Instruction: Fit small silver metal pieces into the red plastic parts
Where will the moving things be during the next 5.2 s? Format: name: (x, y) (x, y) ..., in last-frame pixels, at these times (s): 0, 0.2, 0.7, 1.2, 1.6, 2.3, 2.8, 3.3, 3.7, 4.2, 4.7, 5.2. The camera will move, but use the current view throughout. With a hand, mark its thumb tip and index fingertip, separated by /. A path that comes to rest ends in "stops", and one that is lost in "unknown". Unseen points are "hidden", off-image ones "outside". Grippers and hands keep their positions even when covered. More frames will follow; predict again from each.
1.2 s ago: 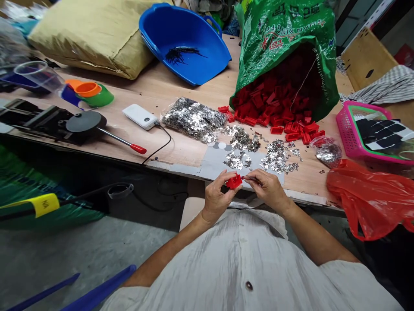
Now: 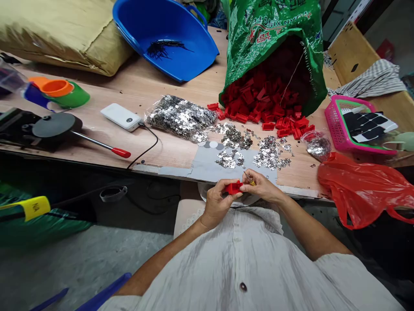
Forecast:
red plastic part: (234, 187) (233, 183) (232, 186) (235, 194) (230, 185) (230, 178) (232, 179) (226, 176) (227, 175) (226, 175) (222, 174) (231, 182)
small yellow-handled screwdriver: (248, 179) (261, 163) (249, 178) (248, 184) (258, 160) (247, 177) (245, 182) (243, 177) (240, 179) (237, 179) (243, 181) hidden
left hand: (242, 194)/(238, 182) (240, 189)/(234, 179) (240, 191)/(238, 181) (239, 204)/(235, 191) (234, 191)/(231, 179) (232, 181)/(229, 164) (235, 185)/(233, 168) (233, 183)/(232, 172) (232, 181)/(236, 169) (232, 181)/(234, 173) (227, 174)/(224, 168) (226, 176)/(228, 179)
right hand: (241, 186)/(246, 183) (253, 167)/(254, 167) (239, 184)/(242, 180) (242, 196)/(241, 186) (256, 161)/(254, 161) (242, 177)/(241, 179) (240, 187)/(238, 186) (245, 180)/(237, 174) (241, 182)/(234, 179) (238, 181)/(232, 180) (242, 181)/(234, 169) (239, 184)/(230, 176)

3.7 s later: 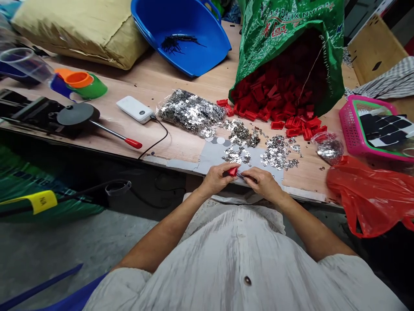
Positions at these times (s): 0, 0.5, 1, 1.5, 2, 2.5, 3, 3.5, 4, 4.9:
red plastic part: (232, 171) (231, 171) (228, 170) (236, 178) (229, 192) hidden hidden hidden hidden hidden
red plastic part: (293, 132) (293, 132) (293, 132) (293, 132) (293, 132) (286, 130) (233, 180) (225, 178) (234, 181) (237, 188)
small yellow-handled screwdriver: (245, 176) (242, 176) (248, 178) hidden hidden hidden hidden hidden (251, 170) (250, 181)
left hand: (238, 178)/(242, 166) (237, 178)/(240, 170) (233, 170)/(230, 164) (232, 172)/(233, 175) (230, 187)/(224, 190) (239, 194)/(240, 190) (238, 185)/(232, 177) (231, 185)/(223, 172) (231, 178)/(237, 165) (237, 182)/(246, 173)
right hand: (246, 179)/(239, 176) (243, 177)/(237, 177) (247, 178)/(240, 165) (244, 180)/(235, 172) (279, 141)/(280, 135) (287, 132)/(285, 130) (251, 165)/(251, 165) (257, 161)/(255, 160) (247, 172)/(245, 171) (248, 182)/(241, 182)

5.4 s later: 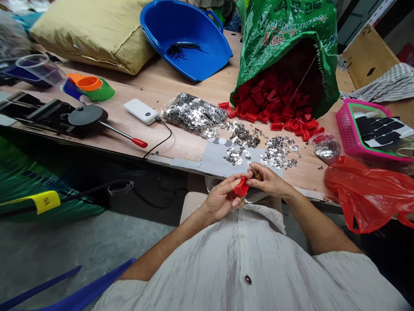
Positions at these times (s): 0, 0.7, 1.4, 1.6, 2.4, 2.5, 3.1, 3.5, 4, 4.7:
red plastic part: (241, 187) (244, 183) (241, 181) (241, 180) (239, 176) (239, 176) (240, 176) (240, 175) (241, 174) (232, 171)
small yellow-handled screwdriver: (254, 173) (260, 179) (268, 168) (268, 164) (268, 163) (269, 163) (267, 163) (261, 172) (260, 171) (250, 173)
left hand: (241, 181)/(247, 177) (245, 190)/(245, 182) (241, 186)/(241, 179) (243, 185)/(242, 178) (241, 181)/(241, 165) (240, 181)/(240, 165) (241, 181)/(241, 166) (243, 181)/(241, 165) (243, 180)/(242, 166) (239, 179)/(238, 168)
right hand: (245, 181)/(252, 180) (249, 183)/(251, 179) (262, 171)/(261, 169) (265, 165)/(266, 165) (266, 165)/(266, 166) (266, 164)/(266, 166) (267, 164)/(265, 164) (251, 177)/(251, 175) (251, 173)/(252, 175) (250, 175)/(243, 170)

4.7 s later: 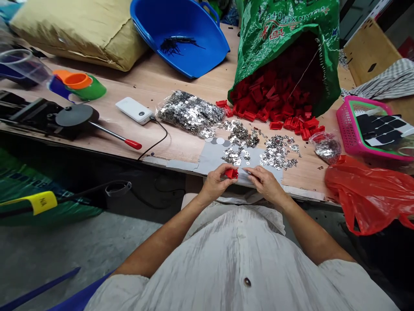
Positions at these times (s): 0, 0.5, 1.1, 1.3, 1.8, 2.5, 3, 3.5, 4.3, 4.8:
red plastic part: (231, 174) (231, 172) (231, 172) (231, 174) (234, 179) (231, 193) hidden hidden hidden hidden
red plastic part: (276, 125) (276, 125) (276, 125) (276, 125) (276, 125) (276, 125) (275, 126) (237, 179) (232, 180) (233, 179)
small yellow-handled screwdriver: (250, 175) (245, 177) (241, 177) (242, 177) hidden hidden hidden (252, 169) (260, 164) (260, 160)
left hand: (238, 180)/(237, 170) (236, 179)/(240, 168) (237, 179)/(240, 170) (237, 180)/(239, 171) (230, 173)/(229, 179) (235, 187)/(229, 191) (236, 194)/(236, 189) (240, 184)/(237, 175) (236, 187)/(232, 174) (236, 186)/(232, 173)
right hand: (249, 176)/(242, 171) (246, 179)/(239, 177) (243, 180)/(237, 179) (243, 179)/(238, 176) (242, 184)/(233, 173) (262, 152)/(259, 146) (280, 124)/(279, 121) (245, 172)/(245, 174) (260, 165)/(256, 163) (258, 162)/(256, 158)

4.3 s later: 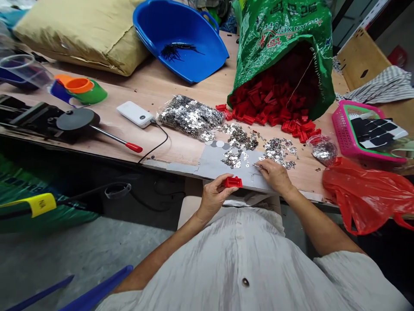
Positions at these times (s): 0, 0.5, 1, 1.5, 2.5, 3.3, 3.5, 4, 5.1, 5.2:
red plastic part: (233, 182) (233, 181) (233, 181) (235, 184) (243, 193) (237, 183) (239, 184) (240, 179) stops
small yellow-handled screwdriver: (259, 166) (260, 162) (254, 172) (248, 179) (255, 183) (272, 167) (270, 165) (267, 172) (256, 184) (254, 186)
left hand: (237, 189)/(233, 176) (237, 188)/(233, 175) (239, 186)/(237, 175) (240, 187)/(240, 177) (245, 196)/(248, 187) (236, 189)/(235, 178) (239, 189)/(238, 178) (241, 181)/(238, 167) (243, 185)/(243, 171) (242, 185)/(243, 171)
right hand: (259, 167)/(256, 165) (258, 164)/(255, 160) (249, 173)/(247, 173) (244, 180)/(240, 182) (245, 190)/(251, 187) (266, 170)/(267, 169) (268, 166)/(269, 167) (261, 173)/(256, 172) (247, 190)/(247, 188) (249, 189)/(245, 188)

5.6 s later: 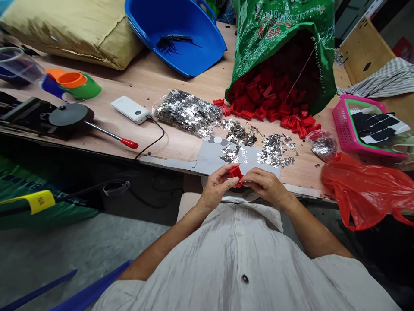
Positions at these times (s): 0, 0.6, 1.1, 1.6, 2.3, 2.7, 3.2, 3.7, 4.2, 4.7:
red plastic part: (236, 175) (238, 175) (231, 174) (229, 170) (229, 170) (224, 173) (233, 179) (224, 189) hidden hidden
red plastic part: hidden hidden hidden hidden hidden hidden hidden hidden (246, 115) (231, 173)
small yellow-handled screwdriver: (249, 181) (249, 183) (249, 174) (243, 175) (239, 175) (246, 178) hidden hidden hidden hidden
left hand: (239, 179)/(239, 165) (240, 179)/(240, 165) (237, 180)/(234, 168) (234, 177)/(238, 166) (234, 176)/(237, 168) (227, 170)/(225, 170) (229, 172)/(230, 177) (231, 188)/(226, 186) (234, 194)/(233, 189) (230, 173)/(230, 164)
right hand: (247, 184)/(239, 183) (248, 184)/(241, 184) (249, 176)/(241, 169) (242, 177)/(236, 175) (240, 176)/(235, 176) (243, 179)/(237, 166) (241, 180)/(234, 174) (265, 144)/(264, 140) (249, 119)/(251, 115) (240, 176)/(236, 177)

